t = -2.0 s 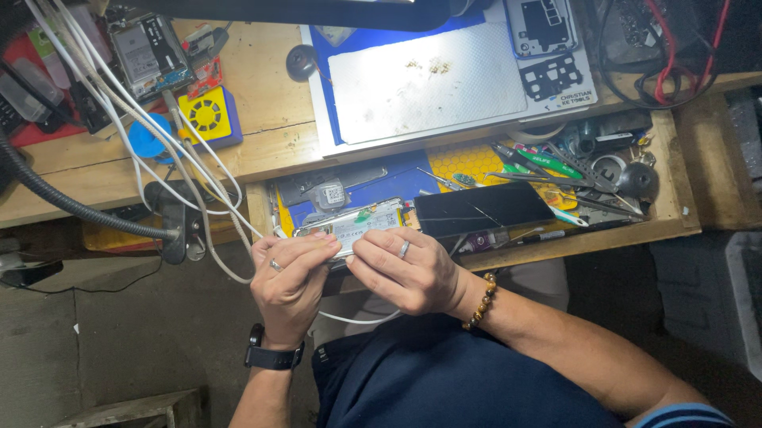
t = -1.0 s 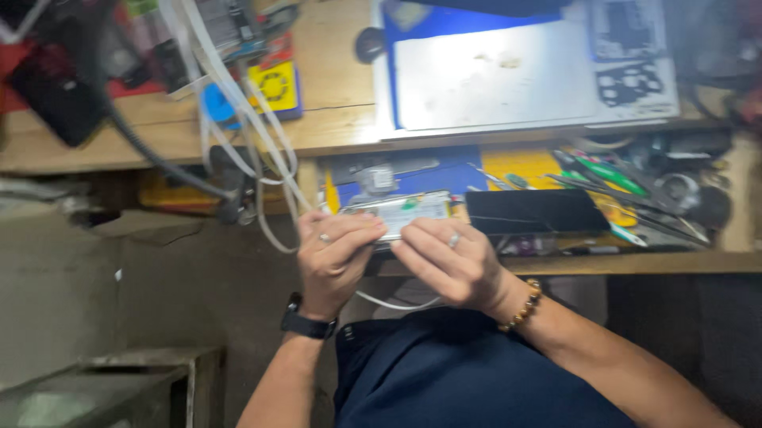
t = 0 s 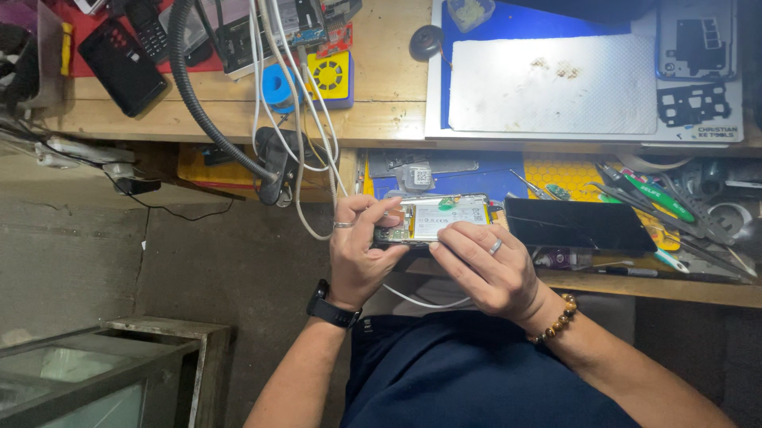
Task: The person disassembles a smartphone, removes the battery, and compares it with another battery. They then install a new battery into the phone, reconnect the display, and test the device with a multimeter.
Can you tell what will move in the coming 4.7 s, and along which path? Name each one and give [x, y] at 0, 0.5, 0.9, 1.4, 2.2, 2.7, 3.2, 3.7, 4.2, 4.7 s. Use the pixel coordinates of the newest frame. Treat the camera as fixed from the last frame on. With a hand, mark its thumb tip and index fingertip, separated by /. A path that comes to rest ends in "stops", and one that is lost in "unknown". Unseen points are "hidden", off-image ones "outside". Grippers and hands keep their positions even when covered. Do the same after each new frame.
opened smartphone body: [433, 221] [434, 222] [439, 218] [442, 227] [440, 246] [439, 250] [473, 249] [500, 243] [477, 240] [473, 244]
black phone display panel: [577, 226] [577, 226] [577, 226] [570, 237] [562, 239] [544, 240] [548, 242] [548, 241] [509, 237] [508, 242]
silver phone battery with green pull tab: [450, 220] [448, 220] [453, 217] [455, 229] [454, 245] [451, 248] hidden hidden hidden hidden
white charging cable: [431, 306] [431, 306] [431, 306] [431, 306] [431, 306] [431, 306] [431, 306] [431, 306] [549, 260] [560, 261]
left hand: [409, 246]/[395, 200] [406, 247]/[395, 204] [407, 245]/[414, 224] [413, 254]/[415, 233] [420, 290]/[431, 222] [440, 290]/[441, 225] [505, 291]/[505, 215] [519, 280]/[513, 202] [503, 283]/[483, 203] [493, 279]/[476, 208]
right hand: [451, 259]/[437, 240] [449, 257]/[437, 240] [455, 265]/[447, 243] [554, 276]/[558, 203] [553, 277]/[551, 208] [549, 283]/[528, 215] [558, 272]/[542, 213] [541, 282]/[528, 198] [572, 251]/[569, 237] [593, 269]/[597, 249]

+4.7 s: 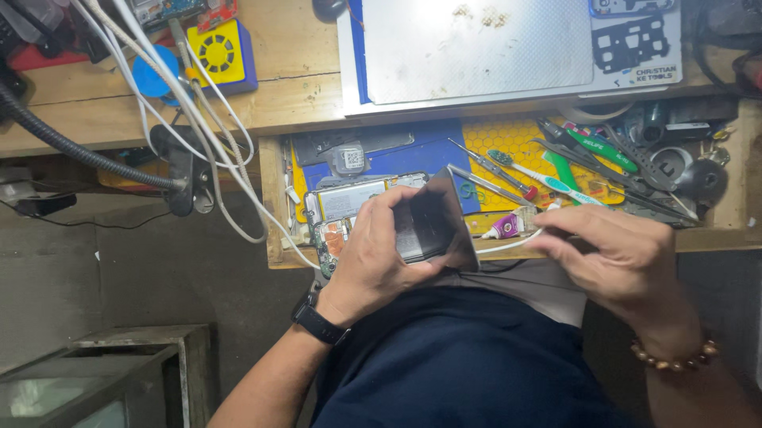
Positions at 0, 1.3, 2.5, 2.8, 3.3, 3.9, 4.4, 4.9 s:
opened smartphone body: [414, 228] [415, 238] [416, 239] [417, 239] [416, 241] [412, 247] stops
black phone display panel: [450, 221] [448, 244] [449, 248] [451, 248] [460, 246] [469, 240] [474, 238] [484, 231]
white charging cable: [494, 248] [474, 261] [477, 257] [477, 252] [297, 253] [457, 282] [464, 277] [434, 289]
left hand: [440, 261]/[411, 191] [438, 275]/[414, 203] [440, 270]/[414, 205] [443, 266]/[414, 203] [443, 276]/[420, 208] [446, 272]/[419, 205] [445, 279]/[422, 207] [447, 280]/[423, 205]
right hand: [536, 242]/[538, 221] [476, 236]/[460, 225] [471, 239]/[462, 226] [471, 237]/[459, 224] [475, 243]/[472, 233] [500, 239]/[493, 226] [502, 231]/[503, 217] [486, 277]/[490, 222]

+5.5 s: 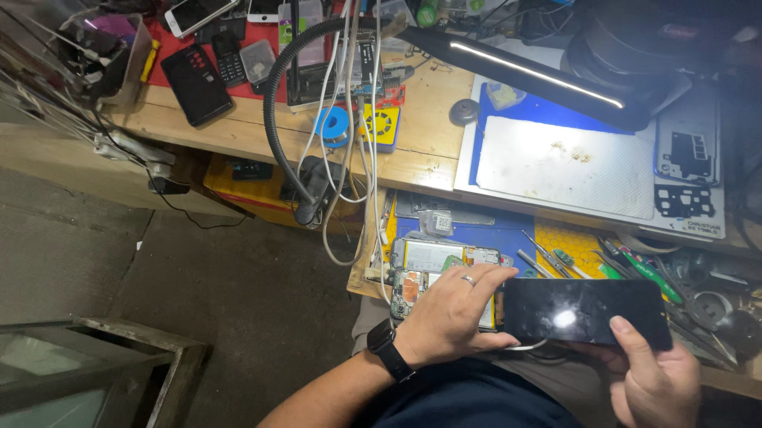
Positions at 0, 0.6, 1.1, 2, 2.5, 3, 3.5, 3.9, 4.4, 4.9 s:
opened smartphone body: [476, 307] [466, 297] [452, 293] [455, 290] stops
black phone display panel: [583, 313] [579, 313] [582, 311] [593, 324] [594, 332] [593, 330] [585, 329] [582, 327] [586, 329] [580, 331]
silver phone battery with green pull tab: [482, 309] [478, 302] [463, 294] [465, 290] stops
left hand: [514, 343]/[512, 269] [496, 336]/[503, 281] [434, 326]/[431, 269] [433, 322]/[443, 257] [428, 283]/[411, 227] [426, 276]/[421, 246] [423, 276]/[417, 248] [422, 275]/[415, 245] [428, 267]/[417, 246] [427, 268]/[420, 245]
right hand: [620, 323]/[615, 298] [642, 336]/[622, 315] [644, 339]/[628, 312] [638, 350]/[632, 314] [629, 356]/[635, 334] [628, 359]/[634, 333] [619, 354]/[626, 317] [617, 352]/[622, 314] [623, 346]/[631, 309] [626, 335]/[658, 322]

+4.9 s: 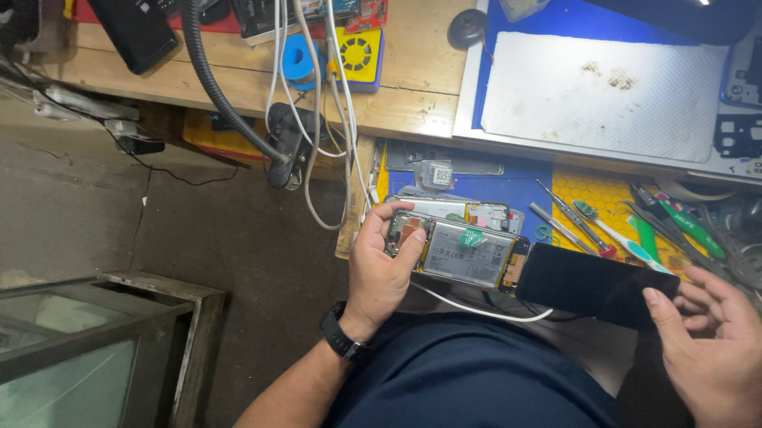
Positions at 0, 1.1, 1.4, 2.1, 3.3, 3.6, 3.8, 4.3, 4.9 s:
left hand: [422, 233]/[413, 207] [421, 233]/[411, 207] [419, 232]/[409, 207] [422, 227]/[412, 207] [417, 253]/[415, 202] stops
right hand: [650, 293]/[690, 278] [659, 297]/[689, 272] [662, 297]/[690, 274] [637, 286]/[673, 268] [473, 299]/[459, 252] [471, 298]/[458, 251] [470, 298]/[458, 250] [457, 303]/[445, 251] [439, 287]/[424, 236]

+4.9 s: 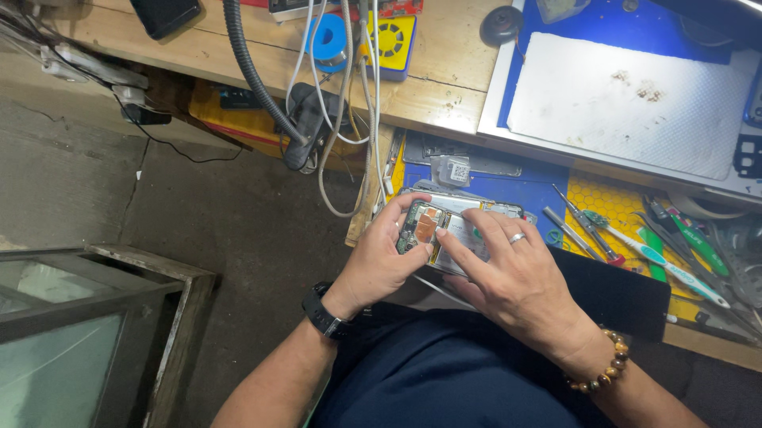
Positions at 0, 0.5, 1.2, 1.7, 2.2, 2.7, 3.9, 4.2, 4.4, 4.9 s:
right hand: [450, 282]/[442, 230] [451, 287]/[443, 232] [471, 303]/[471, 241] [548, 318]/[566, 256] [546, 317]/[568, 254] [548, 317]/[566, 256] [537, 312]/[559, 251] [537, 313]/[560, 253] [538, 311]/[559, 251] [515, 297]/[536, 241]

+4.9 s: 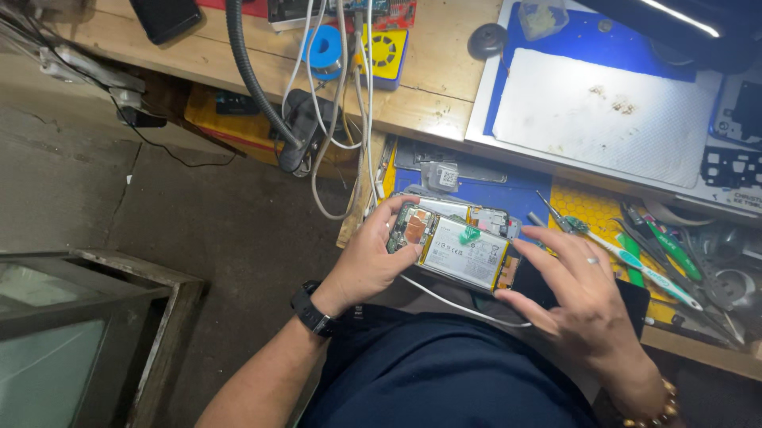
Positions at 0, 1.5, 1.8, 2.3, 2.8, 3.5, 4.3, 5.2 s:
silver phone battery with green pull tab: [464, 252] [458, 250] [457, 248] [461, 251] [459, 249] [590, 114] stops
right hand: [500, 297]/[520, 242] [454, 250]/[456, 229] [433, 259]/[432, 236] [477, 248]/[479, 225] [476, 229]/[479, 219] [594, 130]/[626, 113] [423, 254]/[427, 246] [565, 329]/[571, 262]

